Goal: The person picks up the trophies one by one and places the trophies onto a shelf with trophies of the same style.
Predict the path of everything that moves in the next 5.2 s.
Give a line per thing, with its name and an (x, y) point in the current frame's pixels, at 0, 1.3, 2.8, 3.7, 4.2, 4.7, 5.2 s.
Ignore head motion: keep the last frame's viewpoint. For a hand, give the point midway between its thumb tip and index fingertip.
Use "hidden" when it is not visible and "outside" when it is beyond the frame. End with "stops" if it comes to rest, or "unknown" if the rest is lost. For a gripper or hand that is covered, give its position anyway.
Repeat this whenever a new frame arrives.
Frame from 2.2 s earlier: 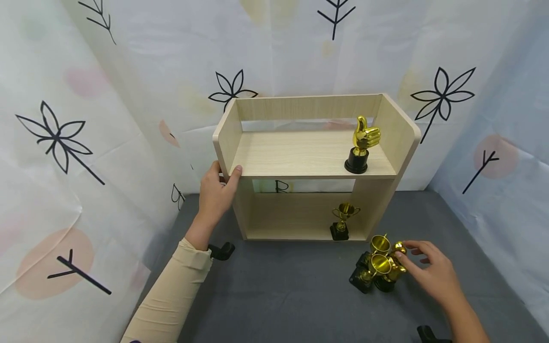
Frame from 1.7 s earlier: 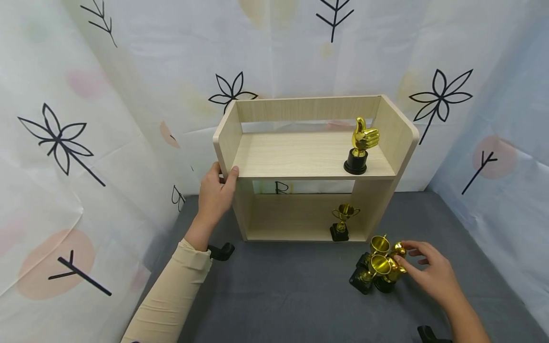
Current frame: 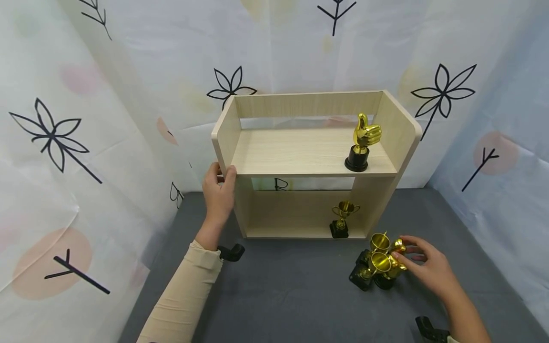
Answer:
gold thumbs-up trophy with black base: (395, 249) (397, 247) (406, 244) (407, 240) (407, 237) (409, 235) (408, 232)
right hand: (395, 248) (398, 246) (411, 238) (413, 234) (414, 232) (416, 228) (416, 225)

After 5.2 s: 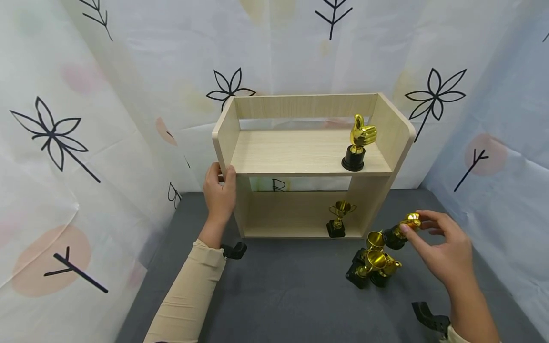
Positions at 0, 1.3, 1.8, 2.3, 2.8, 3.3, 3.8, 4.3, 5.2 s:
gold thumbs-up trophy with black base: (402, 230) (395, 225) (392, 222) (391, 219) (388, 214) (384, 212) (378, 213) (375, 213) (368, 208)
right hand: (410, 223) (402, 218) (400, 214) (401, 210) (398, 203) (394, 201) (387, 202) (384, 202) (378, 196)

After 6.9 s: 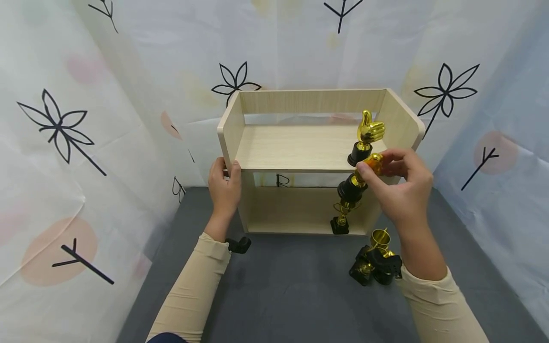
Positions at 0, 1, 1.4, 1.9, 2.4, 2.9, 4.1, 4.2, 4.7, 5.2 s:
gold thumbs-up trophy with black base: (360, 177) (351, 164) (348, 158) (342, 155) (335, 153) (332, 150) (327, 146) (326, 147) (326, 145) (323, 143)
right hand: (372, 162) (359, 145) (355, 140) (347, 136) (337, 135) (334, 134) (327, 133) (327, 133) (324, 133) (322, 131)

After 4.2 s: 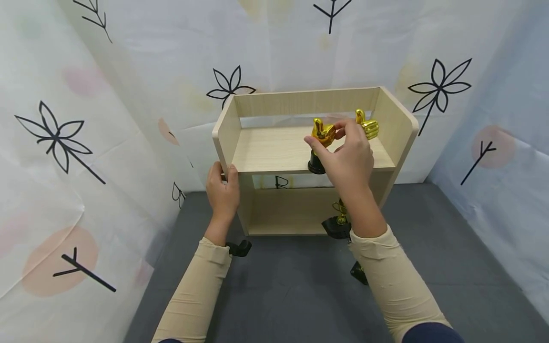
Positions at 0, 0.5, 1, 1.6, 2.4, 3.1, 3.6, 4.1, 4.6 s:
right hand: (320, 133) (317, 133) (315, 131) (313, 129) (313, 130) (312, 130) (313, 131) (316, 138) (318, 145)

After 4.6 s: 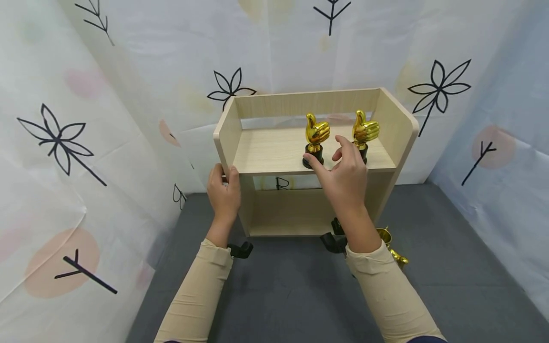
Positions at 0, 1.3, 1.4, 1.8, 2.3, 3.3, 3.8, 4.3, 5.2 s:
right hand: (319, 146) (327, 168) (328, 170) (329, 175) (331, 175) (336, 188) (350, 197) (366, 208) (381, 219)

